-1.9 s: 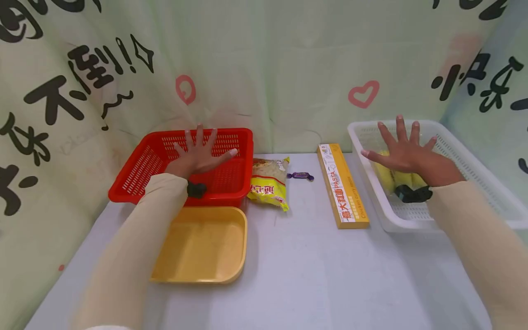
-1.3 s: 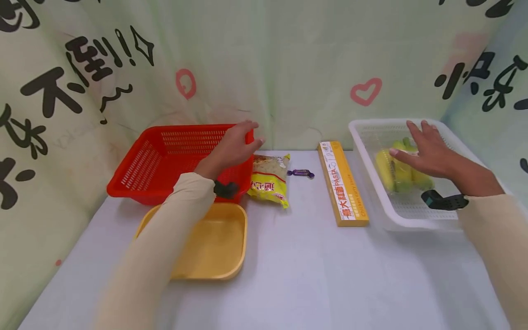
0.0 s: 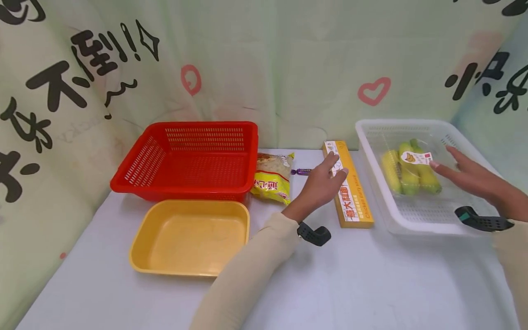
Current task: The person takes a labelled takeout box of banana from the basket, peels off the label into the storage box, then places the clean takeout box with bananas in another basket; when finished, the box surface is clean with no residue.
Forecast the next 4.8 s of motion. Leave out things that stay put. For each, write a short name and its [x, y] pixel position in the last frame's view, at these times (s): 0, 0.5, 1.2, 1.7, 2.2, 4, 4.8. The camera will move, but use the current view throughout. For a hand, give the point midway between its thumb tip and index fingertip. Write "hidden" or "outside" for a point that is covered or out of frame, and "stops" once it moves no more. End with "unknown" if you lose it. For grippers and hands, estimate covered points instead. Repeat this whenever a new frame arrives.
clear plastic takeout box of bananas: [414, 167] [414, 167] [414, 167] [413, 167] [414, 169] hidden [369, 175]
white banana label sticker: [416, 158] [416, 158] [416, 158] [414, 158] [415, 161] hidden [374, 161]
left hand: [347, 162] [371, 175] [390, 183] [396, 189] [396, 192] [336, 133] [318, 131]
right hand: [442, 154] [451, 161] [453, 166] stops

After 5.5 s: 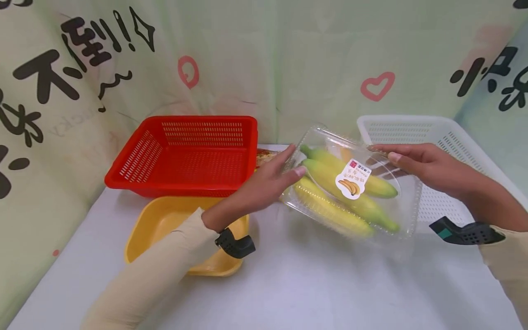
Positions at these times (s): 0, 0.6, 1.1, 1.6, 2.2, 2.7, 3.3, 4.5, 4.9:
clear plastic takeout box of bananas: [350, 189] [337, 212] [325, 233] [324, 247] [322, 254] stops
white banana label sticker: [353, 179] [337, 204] [324, 224] [323, 240] [320, 250] stops
left hand: [307, 156] [288, 185] [278, 208] [277, 228] [276, 242] [282, 251] stops
right hand: [383, 156] [364, 176] [348, 193] [342, 204] [336, 211] [334, 211] [340, 200] [326, 230] [325, 233]

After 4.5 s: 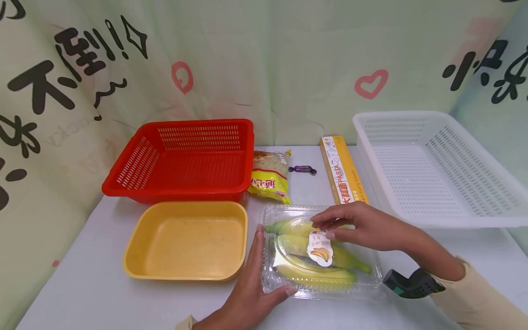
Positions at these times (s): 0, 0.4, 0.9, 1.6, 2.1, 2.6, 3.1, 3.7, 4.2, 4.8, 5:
white banana label sticker: [320, 247] [320, 248] [320, 250] [322, 248] [325, 249] [337, 239] [340, 243] [345, 227] [330, 226] [304, 220] [291, 218]
right hand: [324, 229] [324, 233] [322, 238] [327, 231] [333, 229] [342, 225] [347, 223] [349, 210] [337, 209] [310, 206] [299, 204]

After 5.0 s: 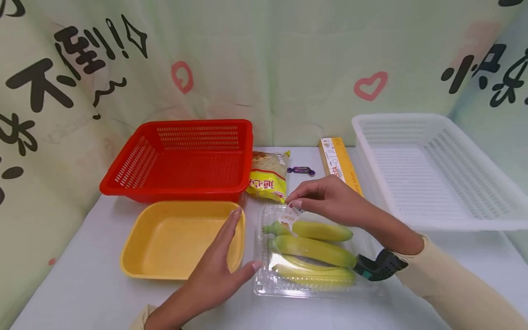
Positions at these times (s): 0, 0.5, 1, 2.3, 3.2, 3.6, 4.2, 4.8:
white banana label sticker: [289, 218] [263, 220] [242, 218] [230, 223] [225, 223] stops
left hand: [258, 232] [224, 225] [184, 226] [158, 238] [160, 243] [159, 244] [159, 243] [183, 230]
right hand: [297, 204] [271, 206] [249, 205] [237, 213] [237, 213] [240, 211] [255, 207] [283, 204]

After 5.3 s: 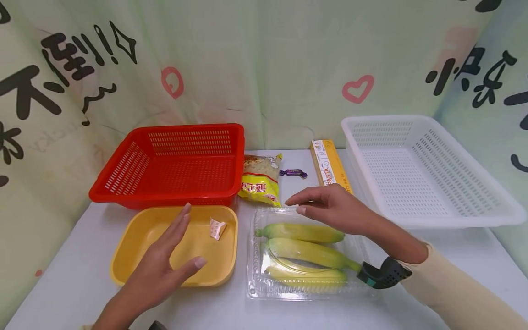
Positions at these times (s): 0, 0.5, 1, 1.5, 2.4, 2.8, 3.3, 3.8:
clear plastic takeout box of bananas: [309, 253] [309, 253] [309, 253] [309, 253] [310, 252] [310, 250] [309, 239] [298, 222]
left hand: [208, 232] [230, 234] [255, 244] [270, 257] [274, 254] [274, 251] [270, 242] [259, 221]
right hand: [299, 206] [323, 206] [341, 222] [357, 240] [364, 251] [365, 250] [365, 237] [358, 224]

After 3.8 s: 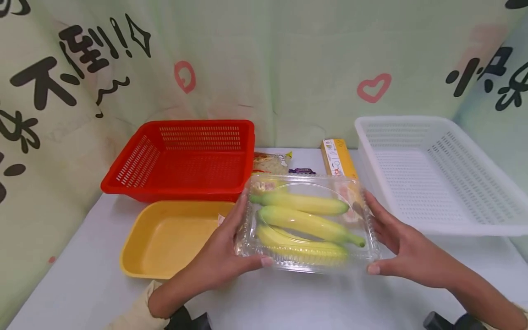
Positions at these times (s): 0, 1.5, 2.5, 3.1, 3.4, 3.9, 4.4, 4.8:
clear plastic takeout box of bananas: [308, 223] [246, 165] [200, 155] [190, 153] stops
left hand: [267, 220] [217, 166] [170, 154] [162, 151] [161, 150] [168, 152] stops
right hand: [370, 227] [305, 165] [253, 149] [240, 146] [236, 147] [238, 149] [235, 150] [234, 153]

